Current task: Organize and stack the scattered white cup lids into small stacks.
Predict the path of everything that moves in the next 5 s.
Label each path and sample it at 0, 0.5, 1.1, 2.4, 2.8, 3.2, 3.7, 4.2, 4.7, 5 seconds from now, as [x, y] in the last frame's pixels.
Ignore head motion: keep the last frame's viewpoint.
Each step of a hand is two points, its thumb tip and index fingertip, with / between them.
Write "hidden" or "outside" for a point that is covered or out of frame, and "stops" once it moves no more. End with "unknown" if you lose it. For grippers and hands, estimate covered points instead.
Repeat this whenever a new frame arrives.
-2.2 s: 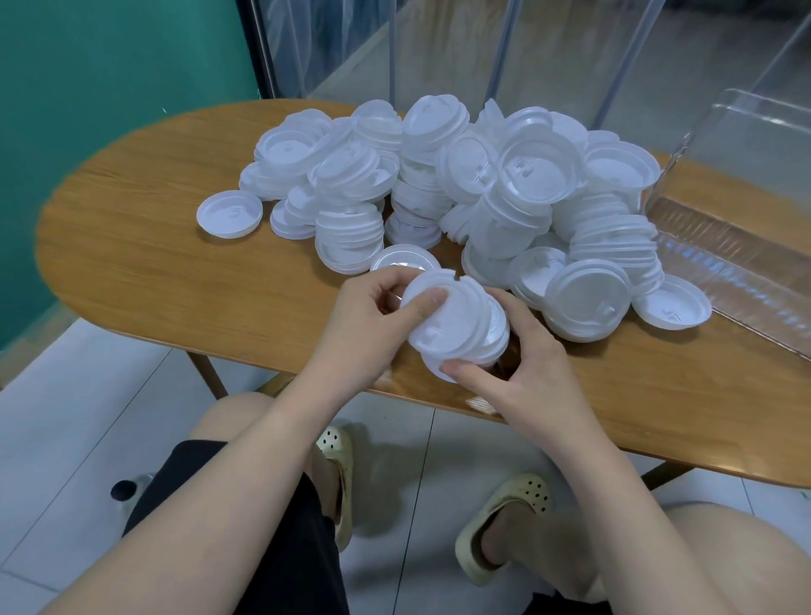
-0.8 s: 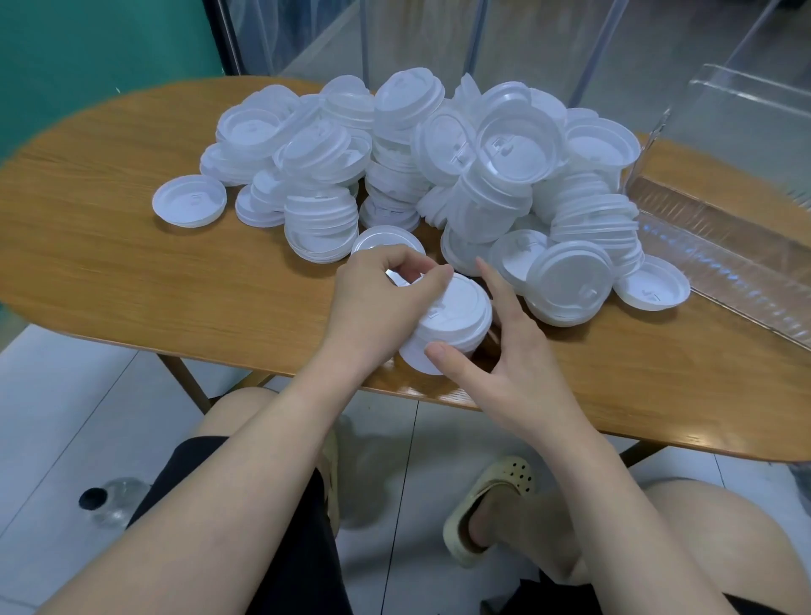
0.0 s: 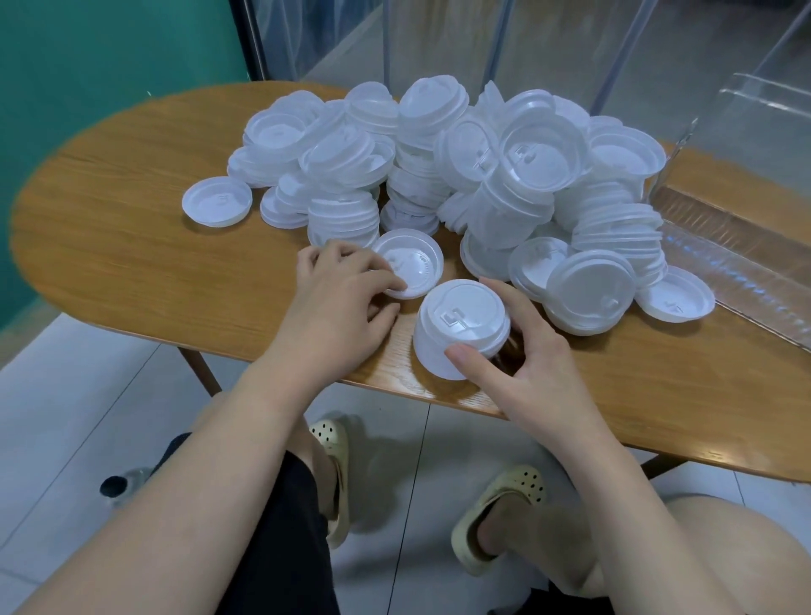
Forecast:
white cup lid: [407, 261] [396, 264] [390, 223] [466, 308] stops
white cup lid: hidden hidden [395, 264] [395, 264] [395, 264] [395, 264] [394, 271] [390, 267] [386, 280] [378, 273]
left hand: [394, 305]/[402, 291] [395, 297]/[388, 297] [382, 239]/[362, 220] [441, 294]/[444, 280] [436, 292]/[441, 288] [440, 294]/[442, 291] [391, 310]/[395, 300] [398, 297]/[385, 297] [414, 319]/[369, 313] [406, 288]/[364, 307]
right hand: [452, 354]/[472, 283] [450, 358]/[476, 279] [452, 358]/[474, 280] [443, 367]/[471, 286] [443, 366]/[481, 268] [451, 350]/[470, 282] stops

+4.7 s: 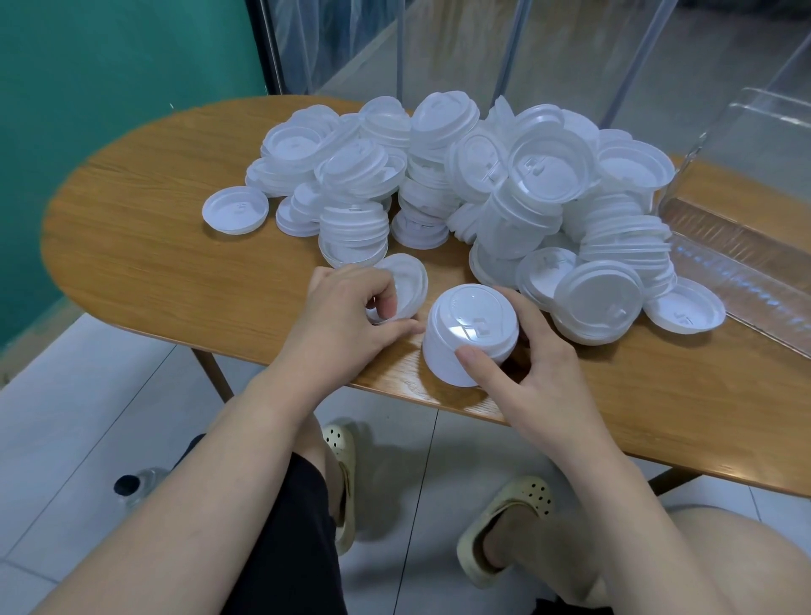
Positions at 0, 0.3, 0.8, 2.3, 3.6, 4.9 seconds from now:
white cup lid: [397, 287] [390, 280] [403, 273] [468, 308] [475, 316] [473, 317]
white cup lid: hidden hidden [430, 274] [420, 265] [420, 265] [418, 250]
left hand: [423, 326]/[379, 320] [416, 296]/[374, 314] [413, 301]/[400, 305] [446, 284]/[453, 285] [456, 286]/[453, 297] [412, 283]/[409, 284]

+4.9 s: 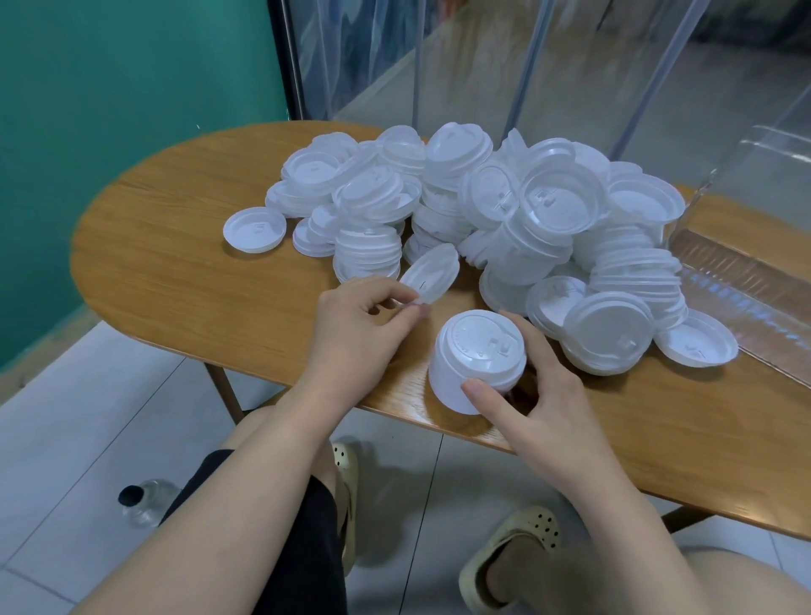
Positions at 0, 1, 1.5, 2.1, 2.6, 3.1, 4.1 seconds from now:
stack of white cup lids: [473, 372] [471, 369] [472, 369] [473, 371] [489, 363] [495, 365] [471, 364]
white cup lid: [430, 275] [474, 319] [482, 334] [481, 339] [490, 334] [478, 340] [478, 340]
white cup lid: [563, 198] [563, 198] [563, 198] [563, 198] [563, 198] [572, 203] [431, 248]
left hand: [423, 307]/[420, 308] [439, 313]/[450, 301] [458, 318]/[471, 298] [460, 319]/[477, 301] [473, 302]/[485, 292] [561, 245]/[549, 236] [419, 255]/[400, 239]
right hand: [469, 390]/[488, 313] [461, 387]/[490, 315] [457, 397]/[489, 315] [454, 398]/[505, 303] [477, 371]/[503, 319] [474, 384]/[513, 321] [453, 387]/[489, 317]

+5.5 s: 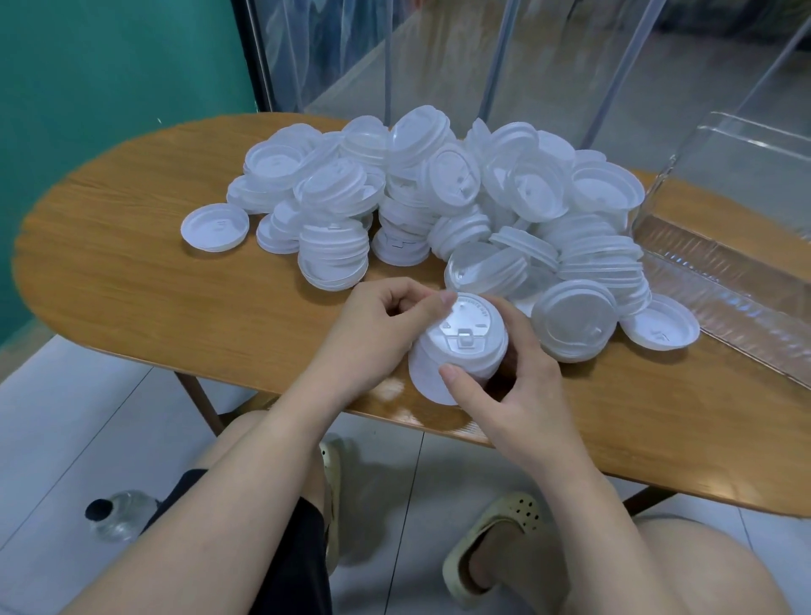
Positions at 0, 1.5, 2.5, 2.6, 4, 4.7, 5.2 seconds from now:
stack of white cup lids: [454, 361] [467, 369] [466, 369] [466, 369] [468, 369] [469, 368] [464, 364]
white cup lid: hidden [432, 237] [470, 329] [470, 330] [476, 336] [476, 336] hidden
few nested white cup lids: [525, 246] [525, 246] [525, 246] [525, 246] [527, 248] [505, 226] [482, 306]
left hand: [448, 289]/[449, 313] [399, 241]/[404, 242] [458, 303]/[456, 306] [462, 301]/[458, 306] [517, 244]/[509, 232] [502, 256]/[491, 223] [466, 343]/[470, 308]
right hand: [443, 370]/[470, 300] [446, 377]/[480, 306] [447, 387]/[478, 303] [447, 386]/[480, 300] [462, 372]/[484, 310] [458, 374]/[485, 307] [445, 366]/[479, 304]

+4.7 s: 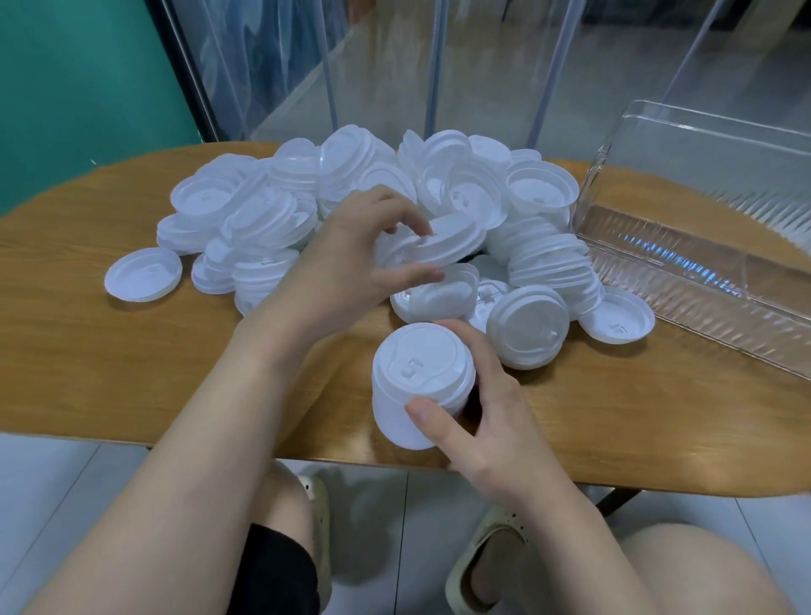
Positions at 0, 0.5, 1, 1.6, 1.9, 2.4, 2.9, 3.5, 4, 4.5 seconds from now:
few nested white cup lids: [437, 242] [419, 334] [421, 352] [426, 353] [426, 348] [421, 356] [421, 356] [421, 356] hidden hidden
few nested white cup lids: [440, 295] [440, 295] [440, 295] [440, 295] [440, 295] [457, 288] [437, 274] [390, 246] [399, 321] [415, 349]
left hand: [441, 273]/[426, 240] [409, 374]/[410, 336] [399, 397]/[413, 357] [393, 372]/[413, 353] [391, 327]/[408, 312] [473, 299]/[466, 293] [437, 283]/[427, 287] [362, 275]/[327, 242] [386, 333]/[395, 293] [405, 353]/[416, 318]
right hand: [407, 407]/[428, 330] [390, 402]/[421, 328] [400, 403]/[428, 323] [395, 416]/[442, 302] [417, 390]/[440, 318] [416, 399]/[431, 324] [402, 408]/[424, 329] [395, 409]/[423, 322] [396, 401]/[427, 316] [388, 416]/[436, 299]

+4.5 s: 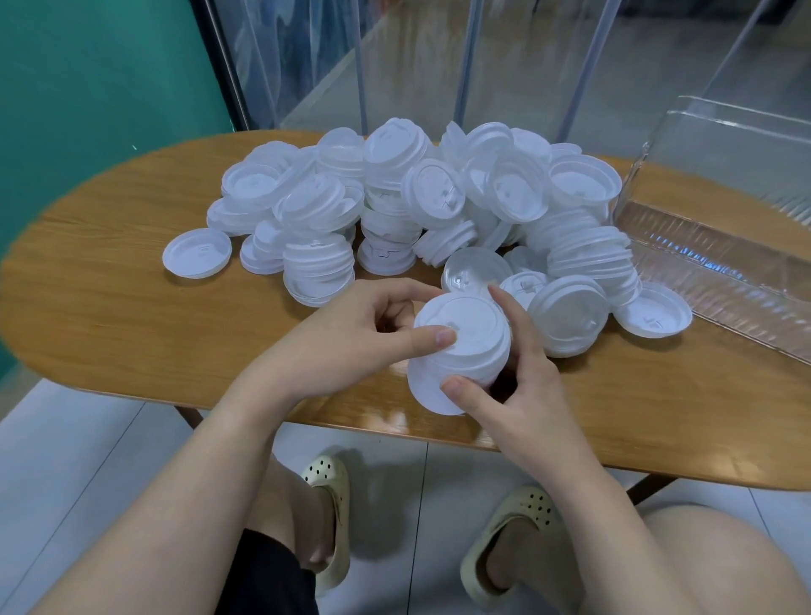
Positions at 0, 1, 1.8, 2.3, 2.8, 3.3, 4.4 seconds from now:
stack of white cup lids: [454, 368] [481, 369] [472, 364] [474, 365] [472, 364] [473, 357] [471, 355]
few nested white cup lids: [461, 328] [485, 332] hidden hidden hidden hidden hidden
few nested white cup lids: [568, 312] [568, 302] [465, 299] [478, 322] [476, 323] [479, 318] [475, 315]
left hand: [455, 331]/[463, 300] [556, 296]/[537, 277] [437, 273]/[423, 290] [457, 301]/[437, 309] [480, 357]/[460, 284] [501, 366]/[464, 287] [506, 366]/[462, 285]
right hand: [437, 388]/[485, 282] [466, 378]/[494, 304] [454, 377]/[486, 301] [464, 380]/[501, 279] [492, 347]/[492, 292] [571, 272]/[589, 251] [552, 279]/[612, 239]

